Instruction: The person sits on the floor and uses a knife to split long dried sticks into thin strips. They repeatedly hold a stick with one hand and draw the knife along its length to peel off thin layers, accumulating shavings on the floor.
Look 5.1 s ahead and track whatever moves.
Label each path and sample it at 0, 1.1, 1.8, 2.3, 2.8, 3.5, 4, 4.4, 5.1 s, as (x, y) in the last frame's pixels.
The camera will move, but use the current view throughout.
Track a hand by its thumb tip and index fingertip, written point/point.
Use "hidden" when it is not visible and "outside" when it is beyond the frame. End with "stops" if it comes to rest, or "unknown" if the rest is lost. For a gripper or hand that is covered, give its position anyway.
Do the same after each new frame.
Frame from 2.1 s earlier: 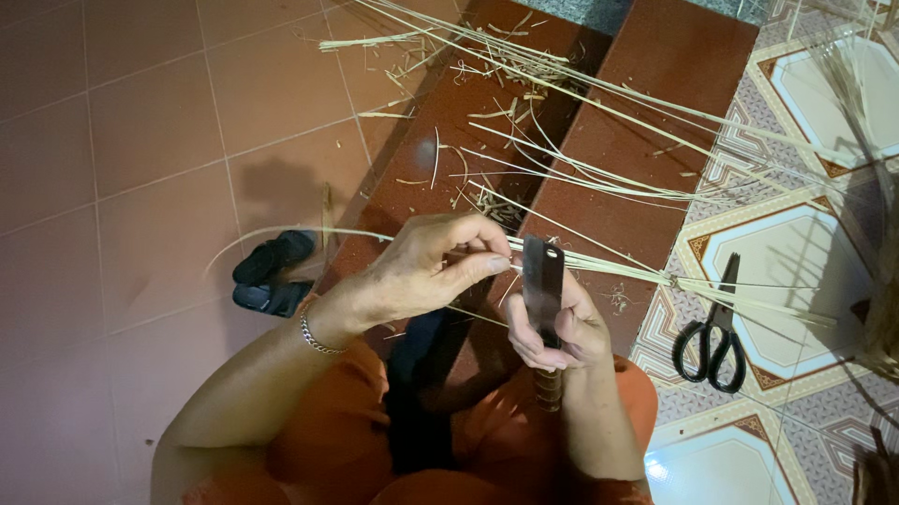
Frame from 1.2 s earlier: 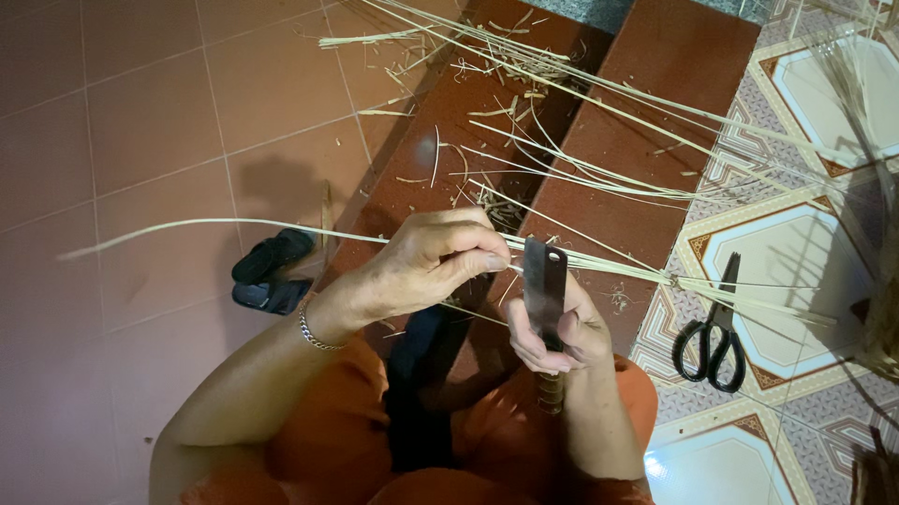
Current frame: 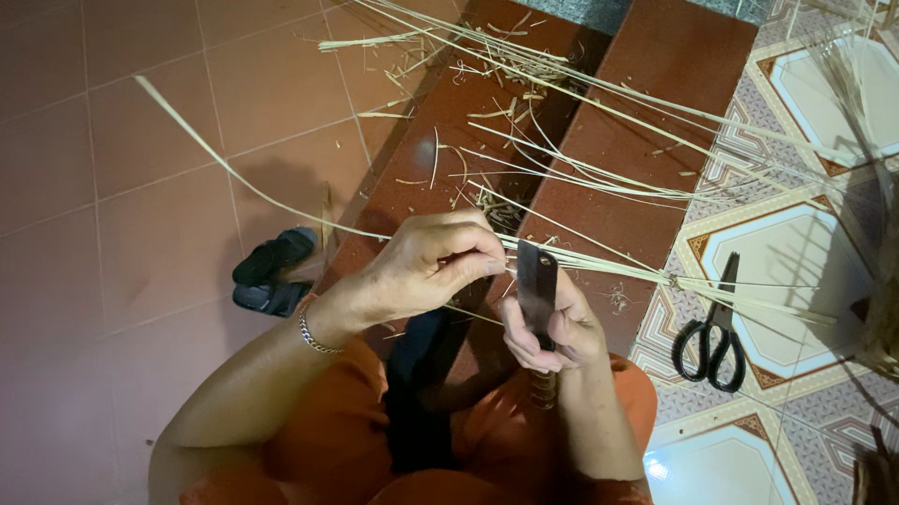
cleaver knife with wooden handle: (538, 314) (552, 302) (548, 310) (545, 310) (534, 310) (539, 306) (538, 308) (531, 308) (529, 306)
long thin bamboo stick: (302, 215) (319, 219) (326, 221) (319, 220) (331, 222) (315, 233) (321, 229) (307, 222) (304, 214)
right hand: (568, 319)/(511, 257) (578, 307)/(538, 239) (584, 304)/(512, 261) (577, 307)/(510, 258) (561, 310)/(510, 254) (567, 311)/(515, 247) (563, 314)/(509, 253) (560, 309)/(508, 260) (555, 305)/(509, 249)

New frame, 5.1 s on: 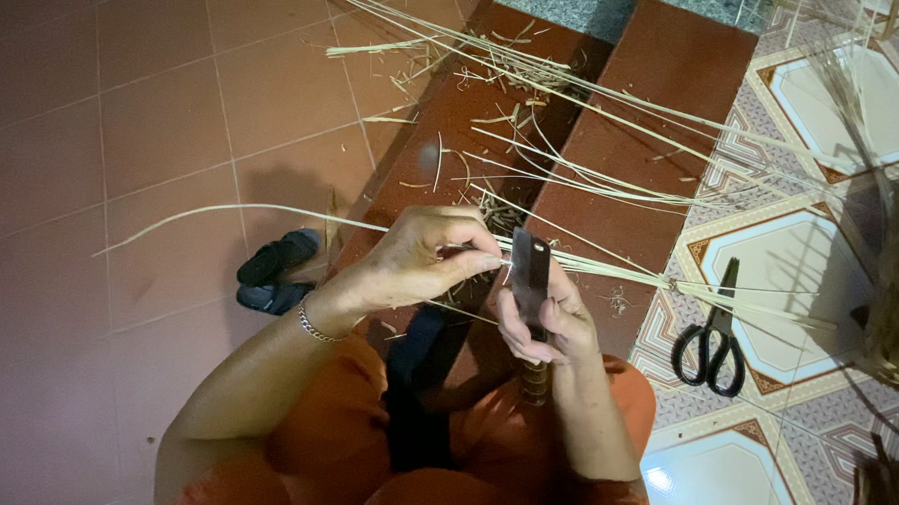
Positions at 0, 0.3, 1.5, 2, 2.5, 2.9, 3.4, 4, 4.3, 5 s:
cleaver knife with wooden handle: (531, 306) (531, 304) (529, 298) (563, 307) (538, 297) (547, 292) (550, 295) (541, 297) (534, 295) (537, 305)
long thin bamboo stick: (309, 213) (287, 202) (315, 214) (332, 239) (355, 249) (361, 250) (362, 226) (355, 272) (354, 260) (348, 240)
left hand: (496, 262)/(492, 258) (493, 259)/(489, 257) (495, 264)/(497, 257) (486, 227)/(491, 219) (500, 239)/(501, 229) (499, 242)/(502, 233) (496, 235)/(493, 229) (501, 245)/(497, 244) (499, 238)/(496, 239) (492, 243)/(489, 246)
right hand: (557, 305)/(511, 250) (557, 302)/(511, 248) (562, 298)/(520, 242) (599, 304)/(541, 219) (579, 269)/(523, 221) (586, 270)/(529, 226) (593, 269)/(515, 227) (582, 273)/(522, 229) (568, 280)/(521, 231) (564, 280)/(505, 245)

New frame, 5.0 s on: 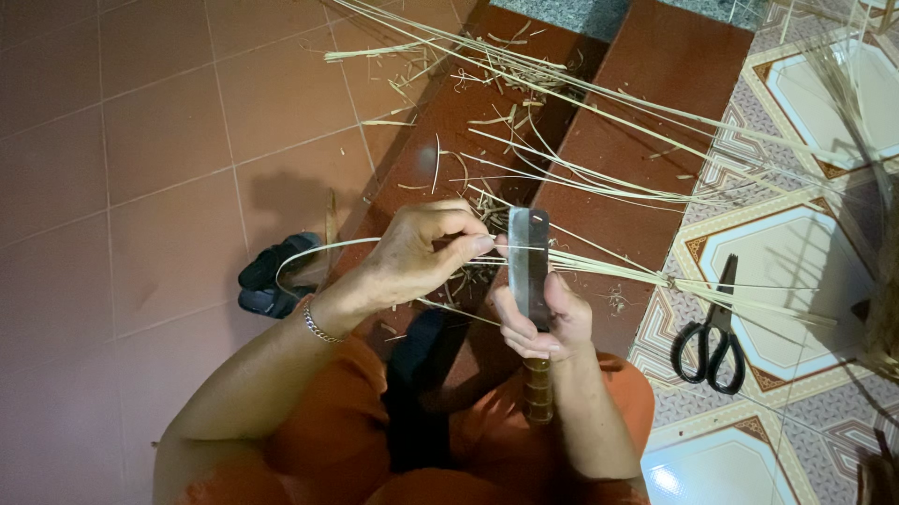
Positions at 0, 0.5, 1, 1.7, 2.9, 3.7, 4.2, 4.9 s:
cleaver knife with wooden handle: (532, 303) (534, 306) (528, 305) (539, 303) hidden (596, 409) (659, 321) (674, 280)
long thin bamboo stick: (344, 243) (348, 250) (352, 248) (358, 241) (418, 298) (506, 398) (490, 303) (469, 248)
left hand: (487, 242)/(485, 245) (491, 247)/(487, 248) (493, 250)/(485, 252) (485, 252)/(483, 254) (480, 429)/(492, 431) (515, 443)/(518, 422) (483, 305)/(469, 305) (459, 250)/(464, 251)
right hand: (558, 278)/(500, 245) (560, 275)/(500, 249) (554, 279)/(498, 249) (571, 283)/(505, 246) (600, 448)/(536, 406) (645, 439)/(586, 379) (708, 326)/(631, 285) (734, 263)/(683, 224)

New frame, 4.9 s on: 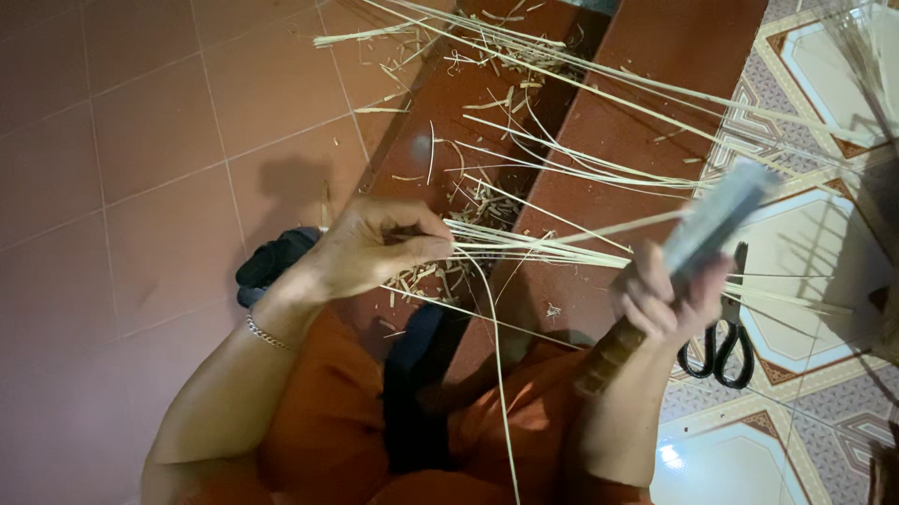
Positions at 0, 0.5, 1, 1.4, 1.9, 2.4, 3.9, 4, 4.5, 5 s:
cleaver knife with wooden handle: (674, 278) (534, 303) (555, 279) (569, 260) (570, 255) (522, 272) (550, 248) (544, 254) (516, 269) (499, 293)
long thin bamboo stick: (457, 248) (474, 252) (468, 232) (468, 213) (457, 212) (473, 210) (486, 195) (487, 190) (529, 210) (519, 209)
left hand: (445, 251)/(450, 251) (467, 256)/(467, 255) (457, 223)/(465, 236) (451, 212)/(459, 213) (442, 218)/(447, 216) (459, 211)/(464, 206) (457, 205)/(462, 203) (460, 202)/(462, 199) (492, 214)/(480, 206) (498, 228)/(496, 220)
right hand: (740, 259)/(685, 218) (556, 307)/(504, 250) (586, 248)/(528, 227) (602, 223)/(552, 204) (598, 209)/(557, 195) (543, 246)/(498, 215) (563, 204)/(531, 194) (567, 213)/(530, 200) (529, 223)/(497, 232) (487, 238)/(470, 249)

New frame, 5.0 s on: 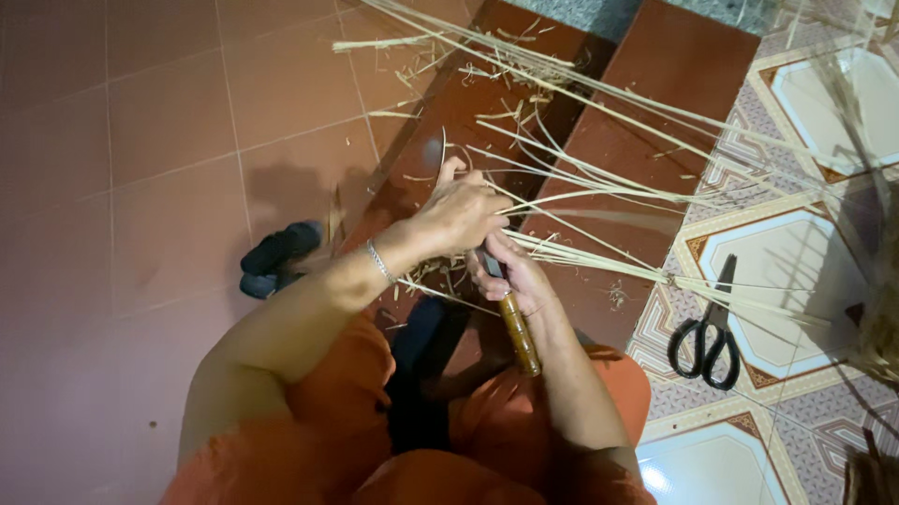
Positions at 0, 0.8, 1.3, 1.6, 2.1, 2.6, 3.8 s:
cleaver knife with wooden handle: (500, 285) (479, 302) (454, 302) (480, 292) (526, 266) (554, 259) (532, 276)
long thin bamboo stick: (523, 208) (522, 190) (452, 125) (397, 105) (437, 146) (497, 186) (517, 213)
left hand: (503, 223)/(500, 217) (505, 204)/(497, 209) (453, 108)/(462, 117) (384, 84)/(393, 87) (463, 160)/(470, 157) (496, 199)/(494, 210) (482, 219)/(487, 226)
right hand: (492, 233)/(475, 243) (456, 261)/(437, 266) (426, 285)/(426, 259) (460, 262)/(444, 246) (534, 234)/(519, 198) (565, 227)/(555, 204) (536, 240)/(521, 208)

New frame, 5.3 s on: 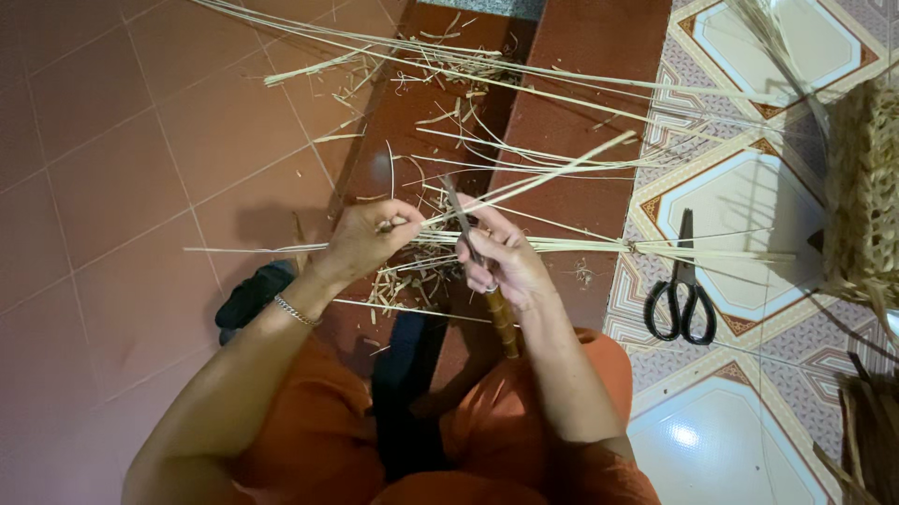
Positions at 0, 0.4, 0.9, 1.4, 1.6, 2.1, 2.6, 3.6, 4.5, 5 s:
cleaver knife with wooden handle: (480, 264) (544, 246) (638, 260) (677, 264) (685, 257) (678, 251) (674, 252) (684, 252) (650, 238) (671, 232)
long thin bamboo stick: (428, 222) (397, 220) (363, 200) (520, 173) (534, 155) (536, 145) hidden hidden hidden hidden
bunch of thin curved bamboo strips: (551, 160) (551, 160) (551, 160) (551, 160) (551, 160) (562, 146) (546, 160) (599, 178) stops
left hand: (417, 227)/(420, 223) (384, 228)/(387, 222) (359, 204)/(361, 200) (526, 175)/(525, 178) (548, 168)/(549, 169) (552, 174)/(563, 136) (547, 170)/(548, 167) (661, 266)/(676, 267) (687, 385)/(696, 380) (506, 328)/(505, 311)
right hand: (475, 231)/(458, 201) (553, 209)/(543, 191) (681, 216)/(687, 200) (744, 241)/(740, 227) (750, 233)/(747, 220) (732, 225)/(732, 209) (726, 224)/(723, 207) (735, 224)/(728, 207) (680, 195)/(674, 188) (706, 200)/(704, 194)

